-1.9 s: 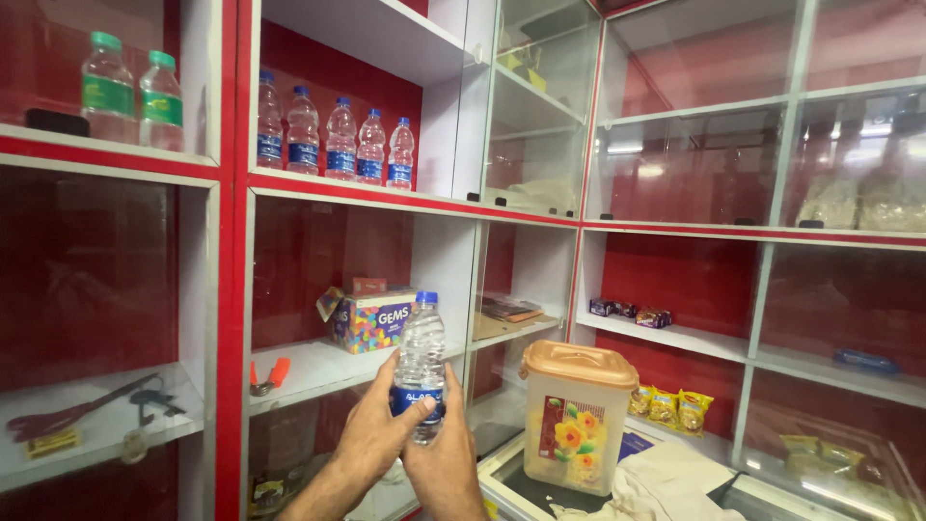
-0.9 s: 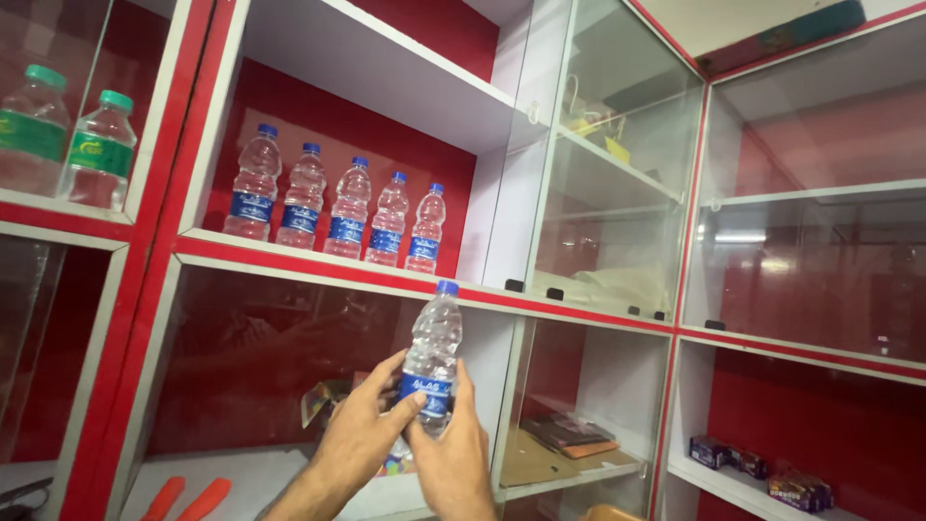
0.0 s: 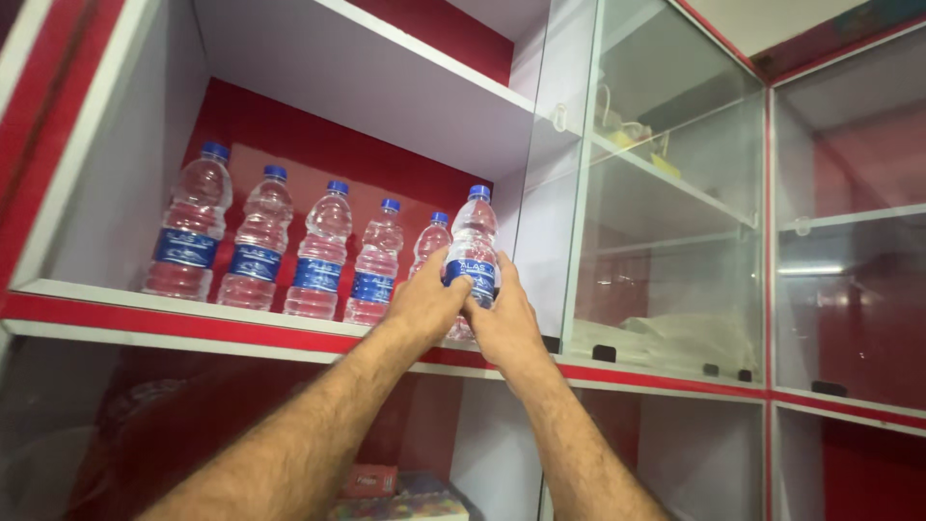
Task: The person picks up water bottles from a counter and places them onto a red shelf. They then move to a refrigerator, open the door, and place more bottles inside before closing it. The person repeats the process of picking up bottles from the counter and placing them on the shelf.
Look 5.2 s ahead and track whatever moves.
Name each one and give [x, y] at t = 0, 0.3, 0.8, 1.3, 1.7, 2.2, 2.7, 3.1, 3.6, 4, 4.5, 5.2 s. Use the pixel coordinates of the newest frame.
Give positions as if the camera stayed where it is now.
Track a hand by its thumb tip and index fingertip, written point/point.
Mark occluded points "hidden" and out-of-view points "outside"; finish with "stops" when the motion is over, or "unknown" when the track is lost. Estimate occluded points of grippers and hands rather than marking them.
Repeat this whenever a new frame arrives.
small water bottle with blue label: [472, 263] [489, 264] [495, 274] [486, 274] [485, 278] [479, 283] [479, 283] [479, 283] [479, 283] [479, 283] [479, 283] hidden
left hand: [468, 283]/[450, 247] [479, 295]/[463, 266] [497, 304]/[469, 285] [497, 294]/[475, 292] [496, 305]/[470, 283] [484, 331]/[480, 324] [399, 325]/[404, 294] [278, 346]/[296, 293] outside/[228, 438] outside unknown
right hand: [458, 295]/[503, 254] [475, 312]/[517, 254] [492, 304]/[515, 265] [502, 276]/[497, 300] [500, 312]/[509, 305] [493, 325]/[492, 318] [405, 318]/[424, 286] [298, 337]/[329, 296] [210, 481]/[290, 410] outside unknown

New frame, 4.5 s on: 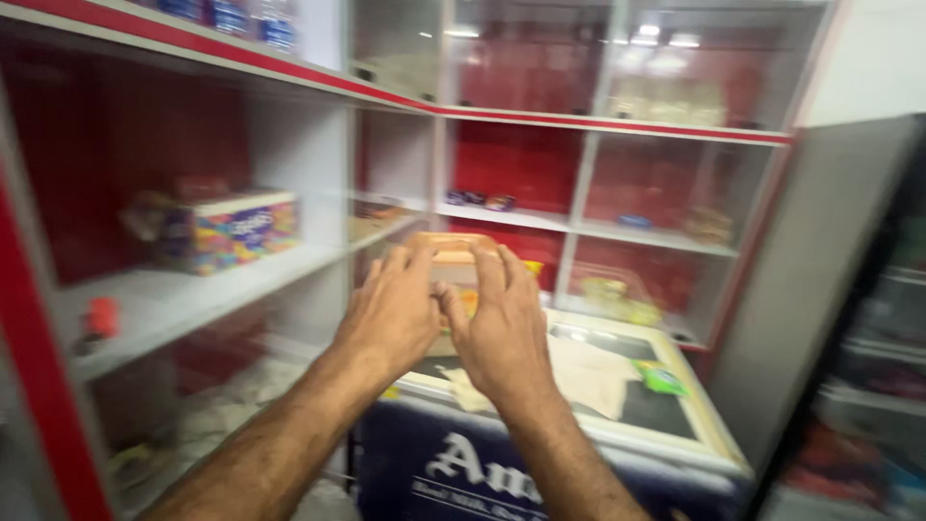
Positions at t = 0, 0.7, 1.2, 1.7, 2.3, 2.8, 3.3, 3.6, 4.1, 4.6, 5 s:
left hand: [436, 287]/[428, 256] outside unknown
right hand: [440, 288]/[480, 239] outside unknown

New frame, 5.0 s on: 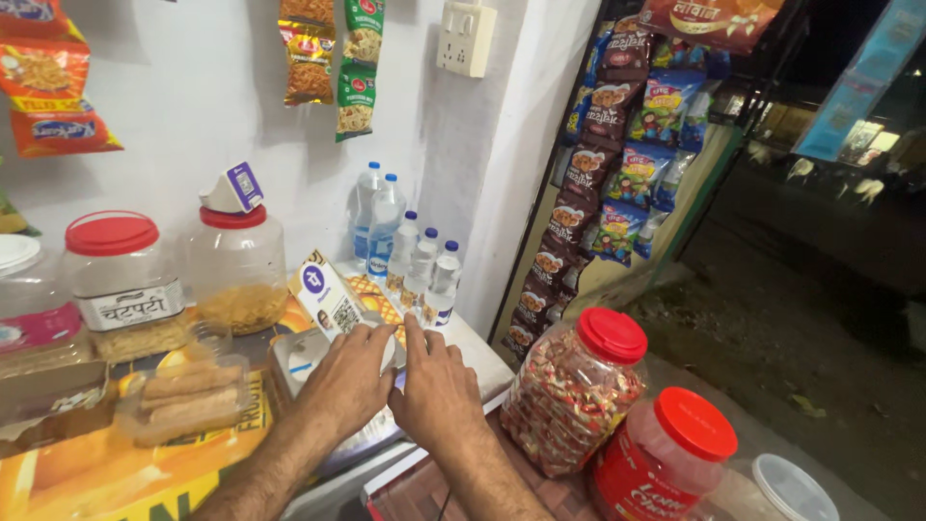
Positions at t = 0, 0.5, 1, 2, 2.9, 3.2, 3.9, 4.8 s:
large water bottle with dark blue cap: [443, 285] [443, 285] [443, 285] [448, 277] [443, 287] [448, 286] [444, 289] [443, 244]
left hand: [388, 374]/[389, 328] [436, 330]/[433, 284] [443, 317]/[435, 281] [447, 279]/[445, 245] [450, 275]/[445, 269] [451, 271]/[449, 266] [444, 286]/[438, 271] [468, 230]/[440, 208]
right hand: [397, 390]/[415, 313] [441, 343]/[453, 288] [449, 326]/[462, 282] [456, 264]/[463, 250] [443, 263]/[455, 268] [449, 264]/[459, 266] [444, 265]/[456, 262] [418, 257]/[463, 230]

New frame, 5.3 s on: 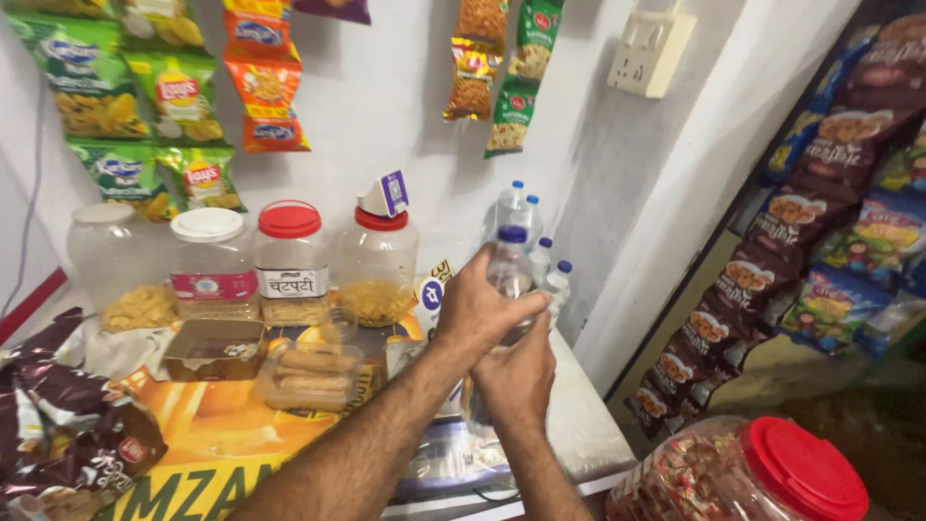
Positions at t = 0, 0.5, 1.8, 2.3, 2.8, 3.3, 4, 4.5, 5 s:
large water bottle with dark blue cap: [502, 311] [366, 398] outside hidden hidden hidden hidden hidden hidden
left hand: [544, 299]/[512, 261] [368, 293]/[380, 289] unknown
right hand: [462, 332]/[522, 305] [322, 385]/[371, 348] outside unknown

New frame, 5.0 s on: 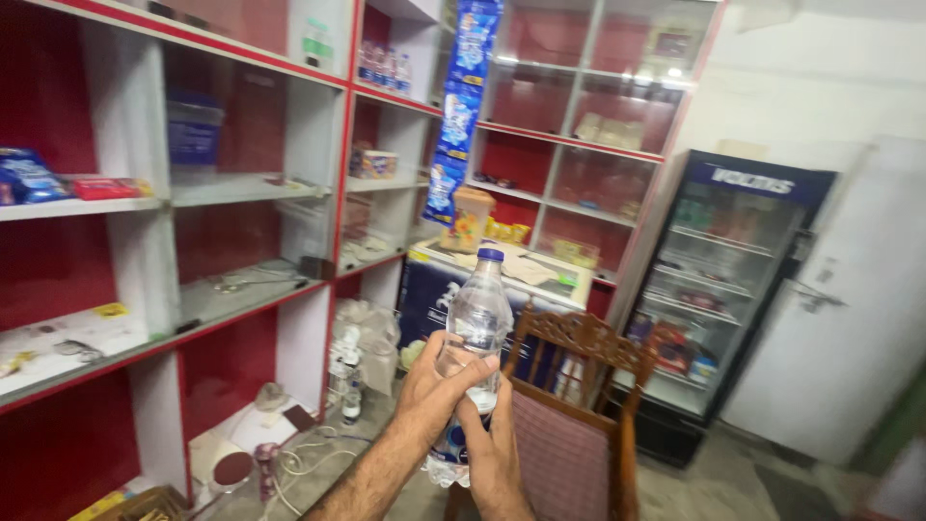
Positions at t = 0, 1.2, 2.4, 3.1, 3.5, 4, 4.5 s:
large water bottle with dark blue cap: [469, 365] [365, 229] [331, 168] [296, 125] [291, 106] [287, 74] [256, 42]
left hand: [490, 363]/[471, 349] [389, 222]/[372, 218] [353, 163]/[332, 154] [302, 110]/[291, 105] [297, 91]/[290, 89] [295, 67]/[287, 66] [274, 28]/[254, 24]
right hand: [464, 398]/[485, 365] [350, 279]/[371, 247] [321, 201]/[331, 173] [292, 136]/[300, 122] [279, 111]/[288, 101] [277, 74]/[286, 72] [272, 42]/[251, 32]

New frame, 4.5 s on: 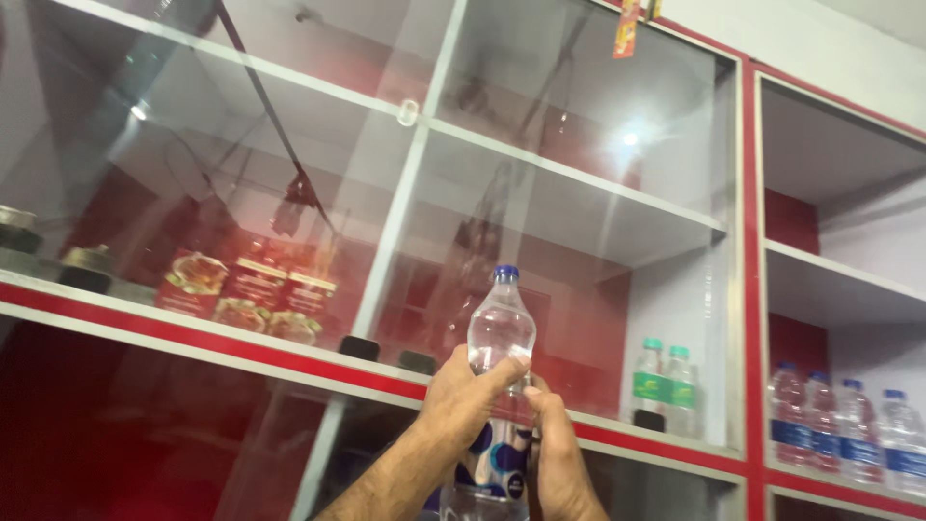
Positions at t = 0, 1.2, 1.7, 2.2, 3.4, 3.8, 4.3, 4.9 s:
large water bottle with dark blue cap: [496, 394] [473, 378] [615, 405] [609, 404] [476, 359] [467, 364] [494, 358] [521, 346]
sliding glass cabinet door: [557, 229] [557, 229] [492, 266] [482, 272] [379, 225] [370, 225] [380, 234] [380, 234]
left hand: [518, 362]/[496, 360] [505, 343]/[471, 336] [648, 379]/[599, 369] [640, 379]/[591, 367] [502, 327]/[472, 323] [497, 328]/[468, 325] [524, 322]/[495, 311] [558, 316]/[490, 321]
right hand: [535, 392]/[505, 375] [506, 366]/[536, 328] [643, 397]/[664, 370] [637, 396]/[659, 363] [514, 322]/[500, 334] [510, 326]/[487, 340] [477, 368]/[498, 324] [505, 321]/[523, 320]

